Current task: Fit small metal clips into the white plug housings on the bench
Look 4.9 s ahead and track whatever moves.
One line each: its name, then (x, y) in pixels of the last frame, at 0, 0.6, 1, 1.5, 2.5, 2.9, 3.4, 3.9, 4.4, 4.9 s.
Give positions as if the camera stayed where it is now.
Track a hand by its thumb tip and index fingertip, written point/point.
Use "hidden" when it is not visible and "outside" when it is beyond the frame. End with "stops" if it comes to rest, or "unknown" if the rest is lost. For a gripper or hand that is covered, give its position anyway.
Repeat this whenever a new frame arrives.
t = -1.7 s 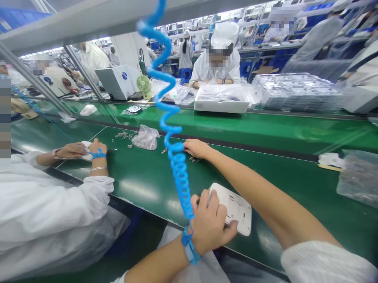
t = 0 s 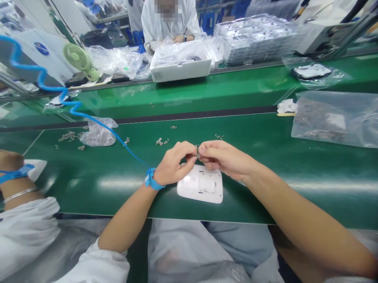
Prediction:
left hand: (194, 157)/(196, 159) (191, 153)/(191, 150) (193, 154)/(191, 153) (183, 148)/(183, 147) (199, 175)/(194, 173) (193, 169)/(195, 171) (193, 173)/(195, 171) (198, 176)/(194, 173) (190, 174)/(196, 172) (192, 175)/(195, 168)
right hand: (195, 151)/(206, 157) (203, 150)/(196, 150) (201, 154)/(196, 157) (204, 147)/(199, 150) (216, 176)/(209, 178) (212, 175)/(207, 177) (207, 176)/(200, 179) (211, 177)/(205, 178) (210, 179)/(202, 176) (207, 176)/(199, 172)

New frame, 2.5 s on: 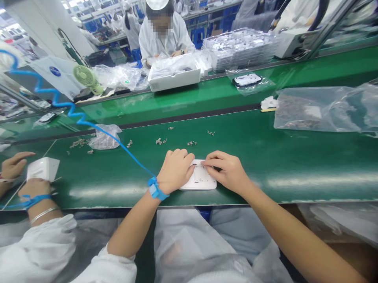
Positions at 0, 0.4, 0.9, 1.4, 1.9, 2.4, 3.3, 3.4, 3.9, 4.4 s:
white plug housing: (198, 175) (198, 176) (195, 175) (196, 175) (195, 175) (195, 174) (55, 168) stops
white plug housing: hidden hidden hidden hidden hidden hidden outside outside (273, 156) (231, 165)
right hand: (208, 163)/(202, 166) (205, 163)/(201, 167) (201, 165)/(196, 169) (205, 166)/(199, 166) (204, 167)/(197, 166) (202, 166)/(195, 163) outside outside (262, 177)/(261, 170) (243, 182)/(241, 187)

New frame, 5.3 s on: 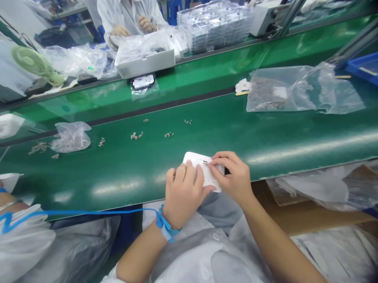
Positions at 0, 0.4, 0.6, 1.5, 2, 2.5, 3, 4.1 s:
white plug housing: (202, 171) (202, 169) (202, 170) (201, 169) (201, 169) (173, 164) (180, 158) (180, 166)
left hand: (213, 188)/(200, 167) (219, 190)/(206, 165) (218, 190)/(206, 166) (217, 188)/(205, 164) (204, 182)/(195, 164) (166, 171)/(179, 157) (173, 165)/(186, 158) (158, 165)/(164, 161)
right hand: (213, 163)/(210, 166) (213, 163)/(211, 165) (212, 165)/(211, 167) (212, 166)/(211, 162) (212, 162)/(207, 157) (196, 132)/(192, 133) (186, 125)/(185, 126) (167, 154)/(163, 161)

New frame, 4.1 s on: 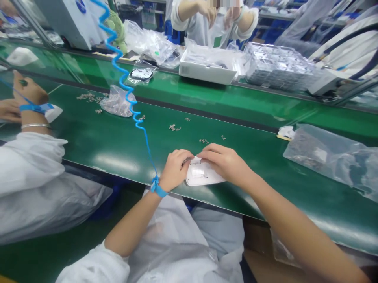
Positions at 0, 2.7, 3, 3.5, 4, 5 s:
white plug housing: (204, 171) (26, 100) stops
white plug housing: hidden outside (320, 201) (228, 185) (228, 180) (223, 180)
left hand: (188, 160)/(194, 160) (187, 152)/(187, 146) (208, 153)/(210, 151) (225, 177)/(226, 166) (212, 163)/(214, 165) (213, 169)/(211, 169)
right hand: (206, 156)/(199, 159) outside (291, 192)/(292, 183) (221, 137)/(223, 137) (229, 162)/(227, 165) (227, 173)/(223, 173)

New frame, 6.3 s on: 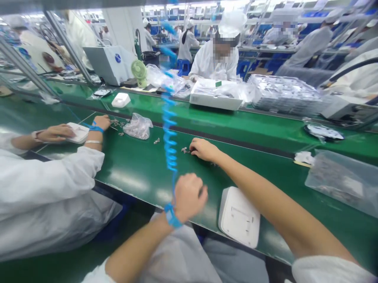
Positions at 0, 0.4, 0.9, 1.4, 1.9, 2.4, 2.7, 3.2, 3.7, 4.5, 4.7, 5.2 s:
larger tangle of metal clips: (185, 150) (200, 160) (214, 173) (217, 208) (228, 211) (232, 218) (235, 224) (255, 254) (272, 243) (259, 231) (269, 237) (247, 230)
left hand: (204, 184)/(200, 188) (199, 156)/(200, 154) (219, 166)/(216, 168) (239, 205)/(226, 202) (247, 208)/(240, 207) (247, 209)/(241, 210) (252, 213)/(243, 215) (279, 250)/(266, 249) (273, 244)/(265, 247) (255, 225)/(252, 231) (259, 229)/(257, 235) (257, 234)/(254, 240)
right hand: (192, 151)/(191, 151) (201, 155)/(202, 154) (222, 165)/(221, 164) (246, 201)/(236, 206) (252, 201)/(253, 215) (257, 229)/(263, 221) (265, 231)/(256, 229) (288, 244)/(282, 248) (279, 234)/(270, 247) (275, 248)/(265, 252) (270, 243)/(271, 239) (281, 244)/(274, 250)

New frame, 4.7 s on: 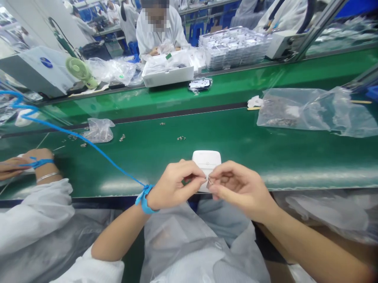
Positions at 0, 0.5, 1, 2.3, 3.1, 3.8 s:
white plug housing: (207, 169) (207, 169) (207, 169) (207, 169) (213, 174) (213, 177)
larger tangle of metal clips: (209, 182) (192, 184) hidden (192, 177) (173, 152) (173, 152)
left hand: (203, 179)/(203, 184) (205, 183)/(205, 189) (205, 181)/(202, 187) (197, 160)/(195, 165) (212, 168)/(212, 153) (212, 175)/(210, 169)
right hand: (210, 186)/(212, 183) (216, 183)/(215, 190) (211, 172)/(210, 181) (211, 165)/(200, 164) (227, 179)/(221, 176) (223, 174)/(216, 172)

